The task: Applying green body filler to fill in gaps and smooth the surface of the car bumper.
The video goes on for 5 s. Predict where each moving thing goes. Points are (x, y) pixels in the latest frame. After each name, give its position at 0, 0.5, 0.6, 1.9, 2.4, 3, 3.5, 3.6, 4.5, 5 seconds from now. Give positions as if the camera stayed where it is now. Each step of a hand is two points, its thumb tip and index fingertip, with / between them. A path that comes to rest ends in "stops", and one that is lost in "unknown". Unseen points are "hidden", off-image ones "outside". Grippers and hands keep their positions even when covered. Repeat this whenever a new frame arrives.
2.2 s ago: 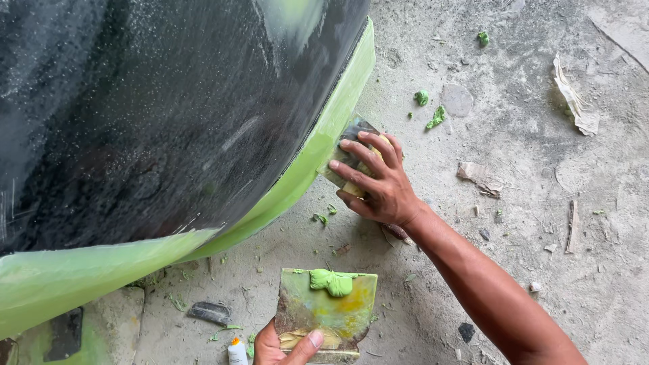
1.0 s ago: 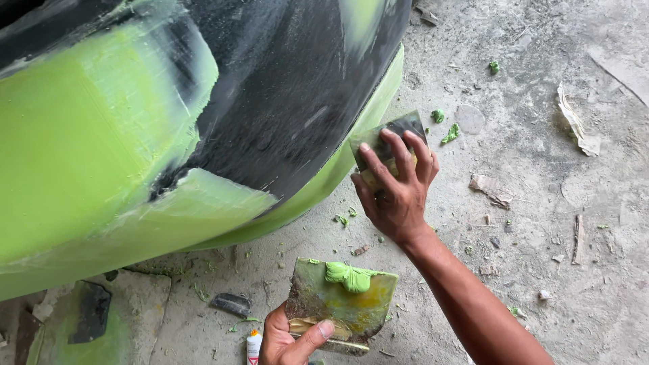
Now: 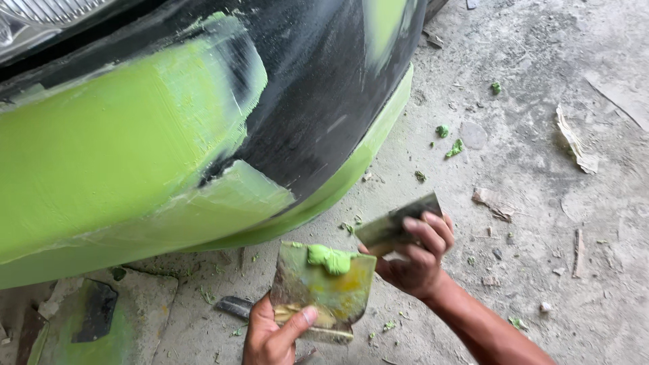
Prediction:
wide yellow-stained filler scraper: (321, 289) (358, 266) (359, 261) (414, 285) (393, 295) (395, 265) (420, 278) (430, 288) (373, 255) (348, 290)
small dark metal filler spreader: (400, 225) (460, 236) (477, 237) (452, 264) (490, 241) (555, 256) (512, 260) (518, 251) (501, 194) (395, 138)
left hand: (310, 319)/(300, 296) (349, 289)/(335, 246) (352, 286)/(339, 245) (415, 303)/(403, 258) (387, 290)/(400, 304) (386, 283)/(382, 247) (413, 290)/(415, 262) (416, 297)/(422, 273) (369, 275)/(355, 246) (347, 303)/(333, 286)
right hand: (364, 264)/(397, 251) (465, 271)/(458, 240) (517, 260)/(480, 229) (457, 266)/(474, 271) (499, 252)/(495, 219) (561, 272)/(554, 257) (522, 281)/(497, 284) (517, 268)/(505, 270) (552, 218)/(495, 181) (392, 172)/(376, 153)

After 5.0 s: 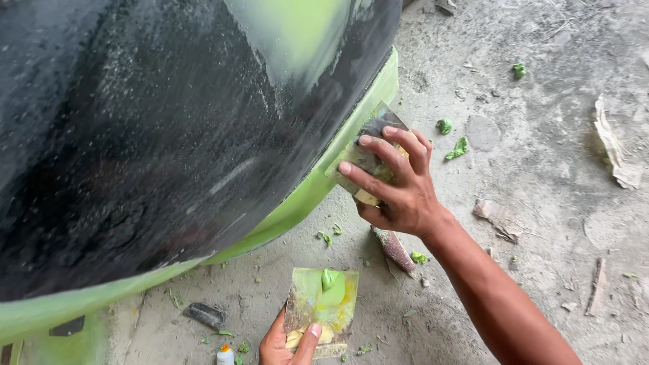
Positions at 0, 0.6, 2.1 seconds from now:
wide yellow-stained filler scraper: (321, 311) (321, 308) (330, 278)
small dark metal filler spreader: (369, 154) (379, 154) (399, 204)
left hand: (317, 329)/(306, 304) (317, 330)/(305, 303) (325, 299)/(313, 270)
right hand: (365, 196)/(343, 176) (374, 194)/(356, 178) (403, 245)/(382, 213)

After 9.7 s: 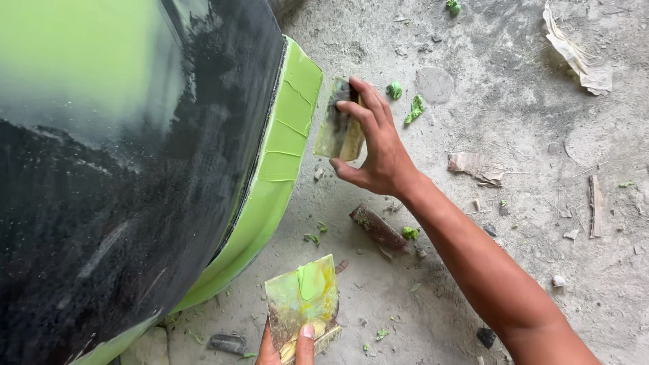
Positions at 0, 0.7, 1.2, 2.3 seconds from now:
small dark metal filler spreader: (341, 120) (335, 102) (334, 102) (322, 151)
right hand: (334, 164)/(341, 110) (325, 146)/(331, 92) (327, 145)/(331, 95) (313, 189)/(321, 143)

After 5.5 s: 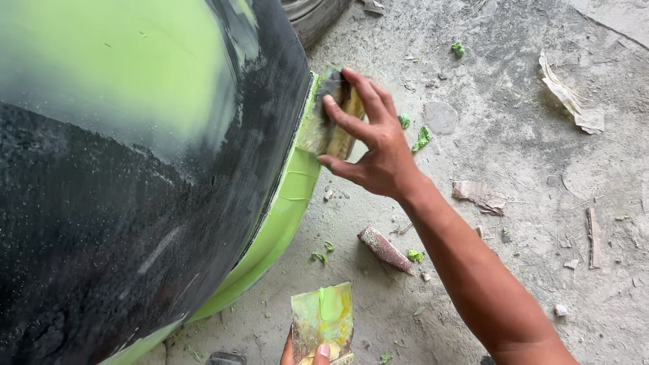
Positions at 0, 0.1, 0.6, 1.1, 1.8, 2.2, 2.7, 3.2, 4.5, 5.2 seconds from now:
small dark metal filler spreader: (332, 115) (334, 117) (330, 144) (338, 272) (319, 167) (317, 162) (317, 142) (337, 124) (354, 108) (347, 101)
left hand: (324, 351)/(303, 322) (324, 351)/(303, 323) (322, 351)/(305, 326) (315, 344)/(291, 316) (316, 356)/(289, 333) (318, 353)/(297, 325) (319, 353)/(298, 322) (317, 356)/(300, 316) unknown
right hand: (321, 162)/(329, 107) (321, 164)/(328, 111) (317, 189)/(324, 137) (340, 317)/(322, 274) (312, 210)/(307, 180) (310, 205)/(307, 174) (311, 185)/(307, 152) (331, 169)/(328, 133) (346, 148)/(347, 106) (347, 137)/(343, 100)

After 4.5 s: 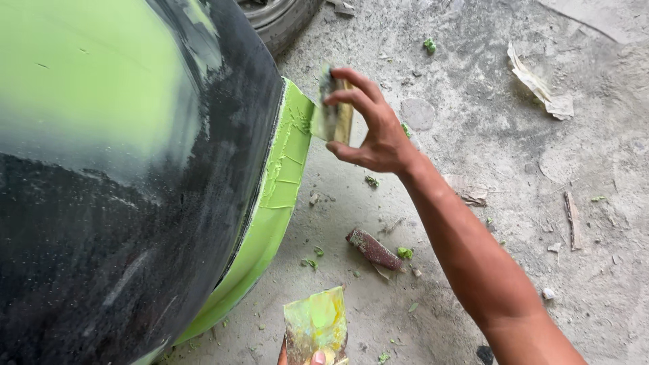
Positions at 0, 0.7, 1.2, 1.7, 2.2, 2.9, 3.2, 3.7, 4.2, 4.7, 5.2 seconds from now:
wide yellow-stained filler scraper: hidden hidden (320, 333) (327, 336) (332, 336) (331, 337) (328, 336) (320, 333) (312, 357) (321, 363) outside
small dark metal filler spreader: (333, 106) (325, 99) (345, 135) (296, 182) (298, 190) (314, 188) (312, 187) (333, 225) (386, 267) (411, 334) (457, 303)
right hand: (328, 148)/(326, 105) (328, 136)/(321, 99) (333, 175)/(338, 136) (288, 223)/(281, 193) (289, 229)/(283, 201) (307, 223)/(303, 199) (307, 223)/(305, 195) (341, 259)/(321, 227) (391, 323)/(369, 272) outside (496, 345)/(455, 288)

